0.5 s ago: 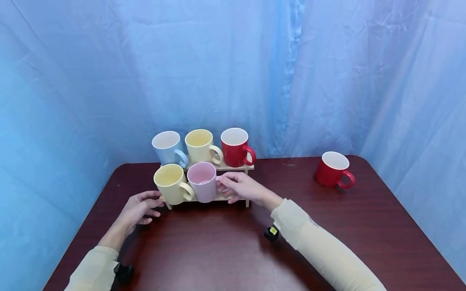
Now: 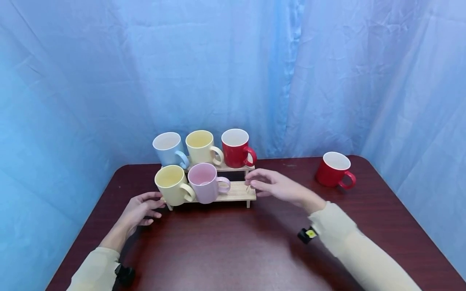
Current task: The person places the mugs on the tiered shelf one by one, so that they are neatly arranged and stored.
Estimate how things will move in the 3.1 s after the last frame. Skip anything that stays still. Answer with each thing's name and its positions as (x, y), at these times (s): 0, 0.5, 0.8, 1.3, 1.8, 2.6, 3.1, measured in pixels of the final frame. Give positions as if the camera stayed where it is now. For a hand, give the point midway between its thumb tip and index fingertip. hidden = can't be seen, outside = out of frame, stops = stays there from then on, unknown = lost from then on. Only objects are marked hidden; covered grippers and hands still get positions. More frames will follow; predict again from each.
red mug with white interior: (333, 170) (333, 170) (333, 170) (333, 170) (332, 170) (311, 177) (280, 178)
right hand: (253, 181) (345, 161) (358, 171) (349, 177) (347, 180) (330, 191) (306, 191)

